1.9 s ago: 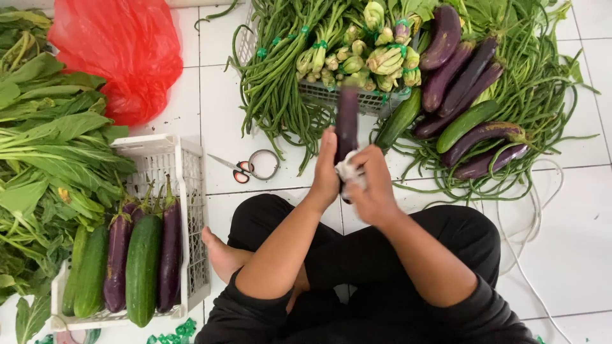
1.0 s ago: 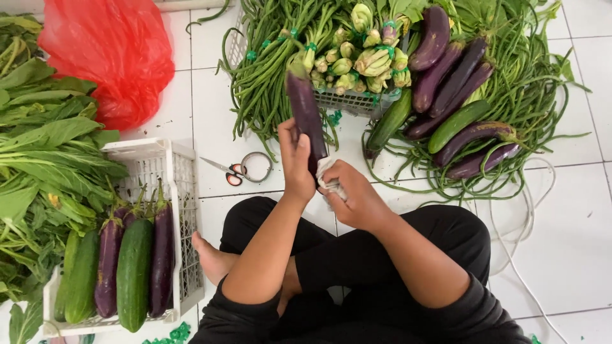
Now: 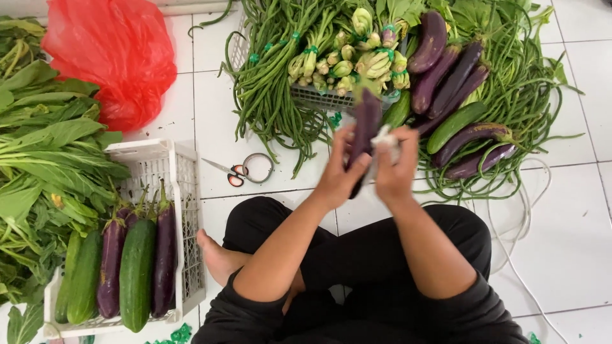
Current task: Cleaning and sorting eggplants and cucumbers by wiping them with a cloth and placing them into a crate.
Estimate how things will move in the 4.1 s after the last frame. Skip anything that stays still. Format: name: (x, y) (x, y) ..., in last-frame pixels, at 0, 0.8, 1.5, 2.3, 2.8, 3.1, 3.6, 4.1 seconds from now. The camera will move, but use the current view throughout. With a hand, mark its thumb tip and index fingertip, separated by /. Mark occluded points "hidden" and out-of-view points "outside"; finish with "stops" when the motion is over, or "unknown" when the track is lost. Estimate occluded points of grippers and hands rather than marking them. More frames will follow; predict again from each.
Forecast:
long purple eggplant: (363, 139) (385, 144) (324, 130) (331, 139) (334, 149) (329, 131) (377, 149) (338, 138)
white wiping cloth: (384, 142) (412, 139) (346, 168) (371, 177) (384, 155) (369, 191) (415, 130) (352, 155)
left hand: (368, 155)/(356, 129) (383, 168)/(379, 143) (324, 140)/(323, 121) (373, 165)/(347, 141) (370, 157)/(338, 136) (353, 151)/(317, 120) (371, 163)/(370, 141) (340, 142)/(337, 122)
right hand: (381, 142)/(385, 140) (414, 131)/(420, 129) (339, 171)/(341, 168) (390, 145)/(370, 162) (399, 134)/(391, 156) (356, 162)/(353, 185) (414, 142)/(414, 134) (349, 168)/(353, 153)

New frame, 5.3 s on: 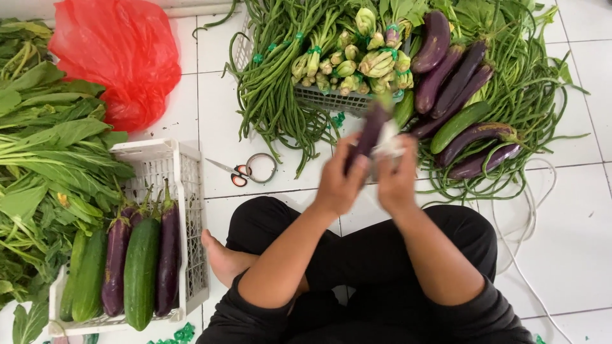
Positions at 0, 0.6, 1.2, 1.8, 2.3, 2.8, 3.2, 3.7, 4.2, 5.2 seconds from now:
long purple eggplant: (366, 141) (392, 154) (315, 129) (350, 154) (346, 132) (388, 146) (288, 126) (331, 133) (327, 137) (365, 149)
white wiping cloth: (387, 141) (423, 137) (365, 152) (400, 170) (362, 164) (404, 139) (322, 158) (365, 175) (370, 171) (386, 124)
left hand: (365, 160)/(364, 137) (381, 171)/(386, 154) (340, 142)/(314, 116) (372, 177)/(354, 144) (360, 153)/(343, 122) (391, 176)/(379, 136) (287, 139)/(294, 120) (364, 163)/(343, 131) (364, 172)/(340, 128) (365, 163)/(365, 135)
right hand: (383, 151)/(385, 145) (419, 137)/(420, 136) (395, 140)/(360, 142) (420, 198)/(400, 162) (362, 159)/(345, 162) (425, 140)/(402, 130) (329, 186)/(321, 160) (393, 154)/(363, 157) (383, 143)/(363, 158) (373, 148)/(383, 122)

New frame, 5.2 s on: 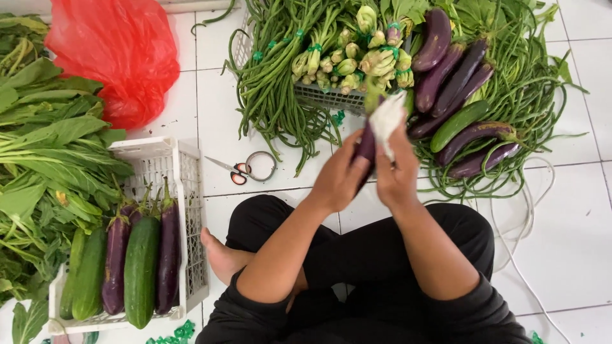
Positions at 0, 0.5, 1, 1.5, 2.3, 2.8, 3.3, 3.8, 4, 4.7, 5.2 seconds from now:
long purple eggplant: (366, 143) (367, 147) (318, 119) (331, 135) (293, 168) (65, 237) (88, 247) (77, 244) (74, 267) stops
white wiping cloth: (387, 118) (385, 120) (360, 156) (356, 173) (328, 208) (321, 209) (327, 200) (319, 208) (323, 209) (390, 158) (388, 182)
green cucumber: (408, 102) (408, 102) (408, 102) (408, 102) (408, 102) (408, 102) (408, 102) (408, 102) (408, 102) (398, 112) (394, 134)
left hand: (366, 158)/(366, 130) (368, 155)/(364, 128) (336, 132)/(305, 105) (331, 133)/(326, 118) (286, 160)/(296, 159) (82, 265)/(19, 264) (80, 272)/(68, 252) (75, 261)/(42, 244) (114, 235)/(78, 213) (365, 159)/(362, 153) (366, 141)/(365, 142)
right hand: (374, 143)/(384, 116) (376, 149)/(382, 125) (371, 144)/(366, 130) (359, 150)/(349, 158) (314, 212)/(330, 221) (330, 214)/(329, 204) (334, 204)/(334, 192) (324, 208)/(318, 205) (324, 202)/(317, 197) (378, 123)/(392, 139) (370, 143)/(377, 158)

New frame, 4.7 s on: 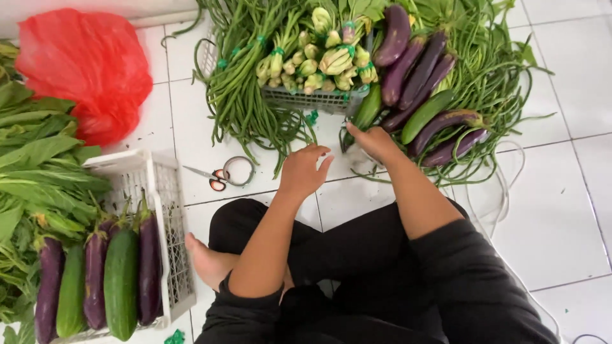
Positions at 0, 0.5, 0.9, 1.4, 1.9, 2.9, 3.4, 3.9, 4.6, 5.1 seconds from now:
white wiping cloth: (361, 158) (352, 181) (345, 179) (349, 124) (342, 135) (335, 139) (365, 261) (371, 291) (374, 244) (364, 190)
green cucumber: (366, 112) (356, 133) (302, 146) (343, 153) (337, 164) (325, 177) (341, 295) (337, 330) (354, 241) (346, 222)
left hand: (331, 160)/(330, 155) (330, 143)/(332, 143) (289, 126)/(303, 132) (342, 162)/(341, 141) (343, 172)/(338, 154) (329, 174)/(327, 153) (348, 325)/(341, 262) outside/(340, 323) (355, 224)/(365, 217) (352, 218)/(344, 190)
right hand: (344, 124)/(363, 139) (328, 144)/(343, 158) (351, 143)/(341, 162) (373, 121)/(357, 122) (352, 138)/(349, 136) (338, 170)/(332, 144) (364, 291)/(357, 243) (376, 311)/(362, 277) (369, 233)/(356, 241) (346, 201)/(364, 182)

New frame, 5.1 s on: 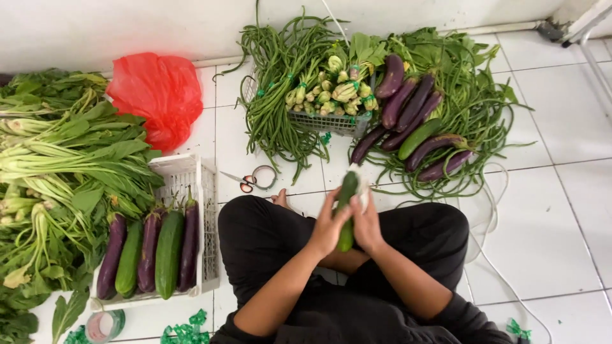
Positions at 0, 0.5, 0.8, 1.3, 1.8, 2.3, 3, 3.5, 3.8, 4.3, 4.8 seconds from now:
white wiping cloth: (361, 188) (340, 181) (360, 167) (339, 171) (336, 171) (342, 166) (341, 173) (334, 166) (360, 156) (322, 179) (327, 179)
green cucumber: (346, 210) (331, 195) (340, 188) (330, 201) (325, 201) (329, 200) (326, 202) (320, 201) (338, 198) (324, 198) (322, 197)
left hand: (350, 204)/(345, 186) (323, 185)/(329, 176) (347, 199)/(340, 175) (327, 185)/(333, 183) (320, 179)/(333, 182) (329, 187)/(336, 184) (319, 183)/(334, 184) (311, 176)/(329, 179) (326, 184)/(340, 187) (318, 187)/(328, 182) (310, 180)/(328, 180)
right hand: (346, 193)/(363, 184) (338, 202)/(346, 176) (366, 173)/(363, 155) (336, 166)/(336, 168) (333, 173)/(331, 157) (347, 173)/(351, 164) (336, 173)/(341, 174) (328, 187)/(328, 167) (372, 151)/(378, 154) (320, 194)/(315, 177) (312, 204)/(305, 186)

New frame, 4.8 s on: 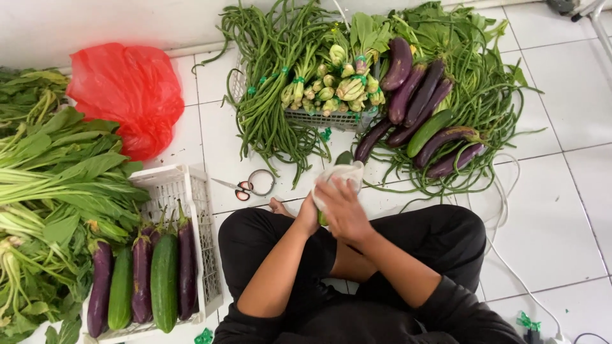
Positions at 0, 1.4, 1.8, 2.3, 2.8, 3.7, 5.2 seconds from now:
white wiping cloth: (338, 182) (358, 223) (334, 185) (346, 171) (360, 183) (359, 194) (356, 188)
green cucumber: (330, 196) (336, 189) (326, 183) (340, 197) (347, 200) (341, 218) (349, 196)
left hand: (316, 179)/(336, 177) (330, 177)/(326, 175) (318, 171)/(328, 169) (334, 184)/(329, 173) (360, 193)/(357, 178) (349, 198)/(353, 208) (353, 212)/(348, 206)
right hand: (323, 209)/(314, 190) (368, 193)/(355, 198) (332, 202)/(336, 178) (345, 179)/(354, 158) (357, 158)/(356, 154) (378, 173)/(361, 188) (369, 170)/(360, 174)

